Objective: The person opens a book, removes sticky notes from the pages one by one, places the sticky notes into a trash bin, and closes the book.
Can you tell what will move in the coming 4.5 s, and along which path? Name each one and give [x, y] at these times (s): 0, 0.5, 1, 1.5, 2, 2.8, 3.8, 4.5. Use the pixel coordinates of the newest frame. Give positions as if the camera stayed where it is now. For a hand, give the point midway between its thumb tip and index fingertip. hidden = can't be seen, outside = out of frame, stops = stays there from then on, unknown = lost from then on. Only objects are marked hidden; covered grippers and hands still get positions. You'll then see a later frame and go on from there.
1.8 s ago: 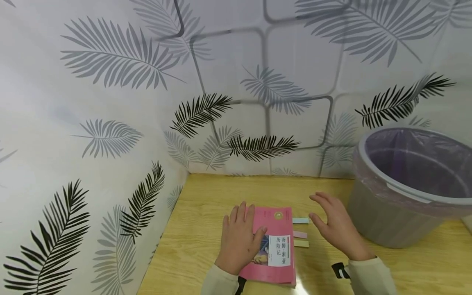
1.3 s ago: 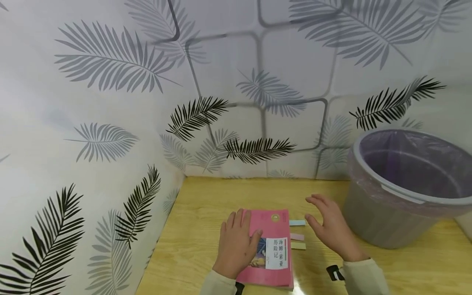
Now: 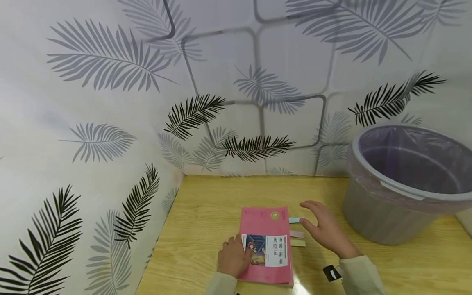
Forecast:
pink paperback book: [265, 245] [265, 245] [265, 244] [266, 244] [266, 245] [270, 244] [275, 245] [275, 246]
left hand: [246, 235] [248, 240] [250, 241] [251, 241] [251, 241] [256, 241] stops

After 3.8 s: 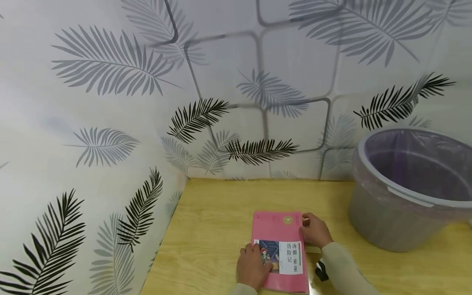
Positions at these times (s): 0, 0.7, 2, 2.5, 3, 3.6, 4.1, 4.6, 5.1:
left hand: [263, 246] [263, 247] [263, 246] [263, 246] [263, 246] [263, 245] [264, 246] [264, 244] [276, 245]
right hand: [298, 215] [298, 215] [298, 217] [297, 218] [295, 221] [287, 231] [286, 244] [283, 250] [273, 257]

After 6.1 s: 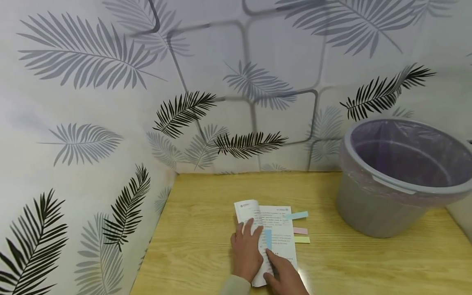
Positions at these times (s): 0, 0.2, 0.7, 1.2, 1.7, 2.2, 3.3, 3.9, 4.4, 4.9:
left hand: [258, 230] [263, 233] [259, 231] [251, 231] [249, 231] [252, 229] [248, 223] stops
right hand: [263, 252] [265, 251] [264, 256] [265, 260] [264, 261] [264, 262] [268, 261] [268, 261] [272, 261] [275, 258]

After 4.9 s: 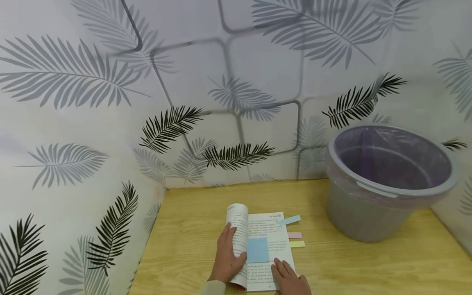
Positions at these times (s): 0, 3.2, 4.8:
pink paperback book: [257, 250] [243, 251] [242, 252]
left hand: [241, 232] [240, 249] [245, 252]

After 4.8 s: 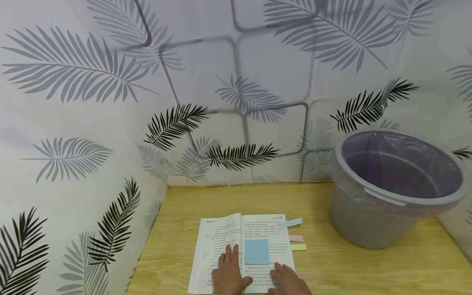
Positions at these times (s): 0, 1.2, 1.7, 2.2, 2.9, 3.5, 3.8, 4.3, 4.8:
right hand: [269, 270] [296, 239] [304, 230] [304, 228] [301, 225] [298, 221] [296, 219] stops

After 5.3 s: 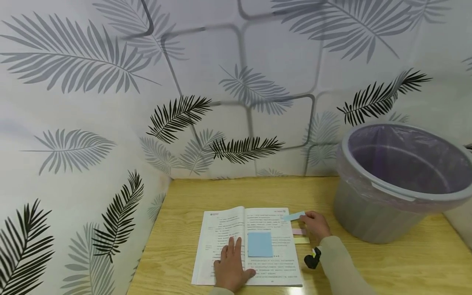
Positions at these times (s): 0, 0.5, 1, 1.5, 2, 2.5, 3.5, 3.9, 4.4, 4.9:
narrow light blue sticky note strip: [294, 216] [294, 216] [295, 217] [296, 216] [297, 217] [297, 218] [301, 210] [298, 204] [300, 205] [303, 198]
right hand: [298, 210] [299, 211] [299, 211] [300, 212] [300, 213] [300, 214] [304, 208] [302, 201] [304, 202] [308, 196]

